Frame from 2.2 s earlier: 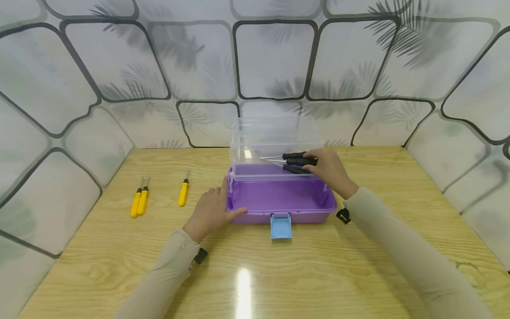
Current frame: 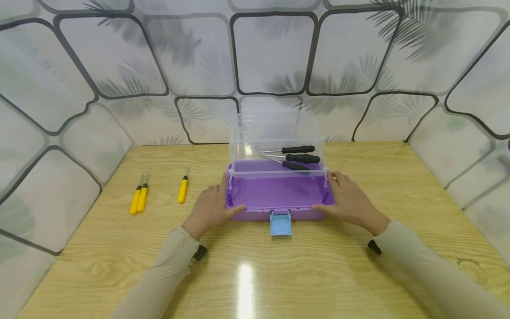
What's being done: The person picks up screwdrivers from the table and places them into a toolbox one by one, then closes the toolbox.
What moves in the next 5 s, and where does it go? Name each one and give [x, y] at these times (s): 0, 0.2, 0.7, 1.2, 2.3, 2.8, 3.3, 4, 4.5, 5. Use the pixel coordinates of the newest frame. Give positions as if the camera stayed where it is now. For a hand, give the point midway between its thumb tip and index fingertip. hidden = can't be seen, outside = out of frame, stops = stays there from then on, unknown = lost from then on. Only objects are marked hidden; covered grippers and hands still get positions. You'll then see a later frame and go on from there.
left hand: [236, 189] [236, 189] [236, 189] [236, 189] [201, 177] [179, 180] [180, 185] [184, 188] stops

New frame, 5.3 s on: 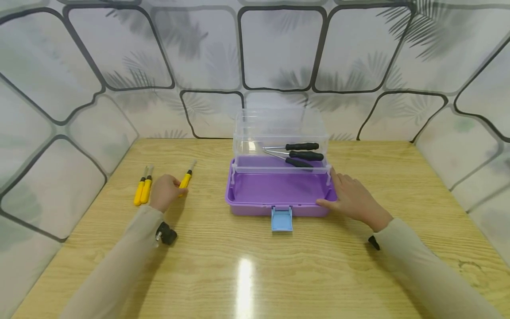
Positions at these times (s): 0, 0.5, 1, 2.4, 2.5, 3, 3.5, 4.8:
yellow-handled screwdriver: [187, 177] [186, 177] [186, 173] [190, 161] [193, 159] [216, 152] [239, 152] [269, 161]
left hand: [184, 188] [179, 188] [179, 183] [178, 170] [181, 168] [202, 159] [224, 156] [255, 158]

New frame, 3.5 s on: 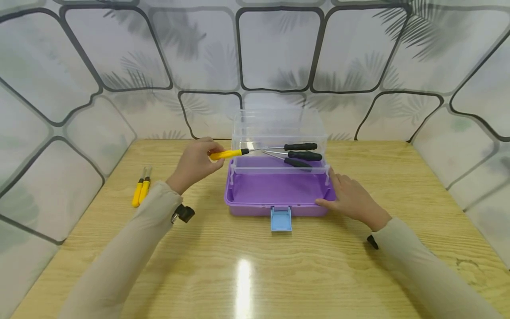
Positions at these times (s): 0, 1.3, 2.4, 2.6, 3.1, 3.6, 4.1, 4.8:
yellow-handled screwdriver: [237, 152] [268, 161] [276, 166] stops
left hand: [223, 156] [254, 158] [262, 166] [261, 166] [259, 165] [258, 163] [253, 158] [238, 155]

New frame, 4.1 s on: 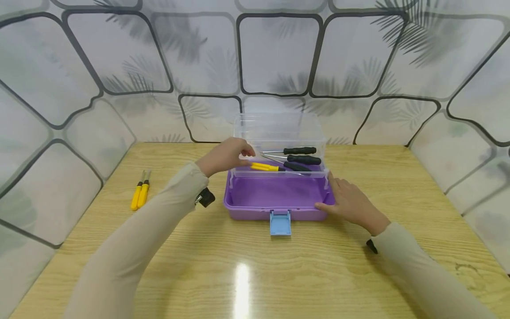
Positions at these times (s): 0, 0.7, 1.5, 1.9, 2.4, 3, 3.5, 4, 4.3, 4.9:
left hand: [253, 161] [237, 158] [204, 158] [188, 166] [176, 170] [156, 169] [147, 174] [141, 179] [139, 182] [139, 191]

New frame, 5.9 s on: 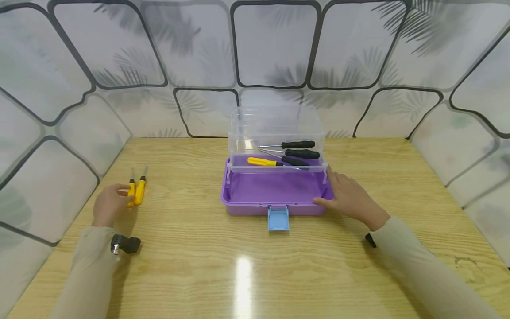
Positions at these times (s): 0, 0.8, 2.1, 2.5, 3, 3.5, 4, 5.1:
yellow-handled screwdriver: [131, 187] [130, 187] [129, 188] [129, 190] [129, 190] [125, 191] [123, 184] [127, 171]
left hand: [132, 193] [127, 195] [123, 201] [124, 200] [122, 201] [117, 202] [115, 196] [122, 185]

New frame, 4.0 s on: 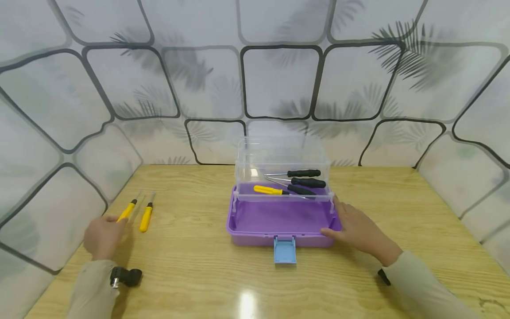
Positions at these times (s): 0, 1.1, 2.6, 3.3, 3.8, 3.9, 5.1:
yellow-handled screwdriver: [131, 207] [137, 194] [174, 180] [186, 177] [207, 174] [211, 174] [255, 174]
left hand: [121, 220] [129, 209] [164, 192] [173, 187] [193, 182] [197, 181] [242, 177]

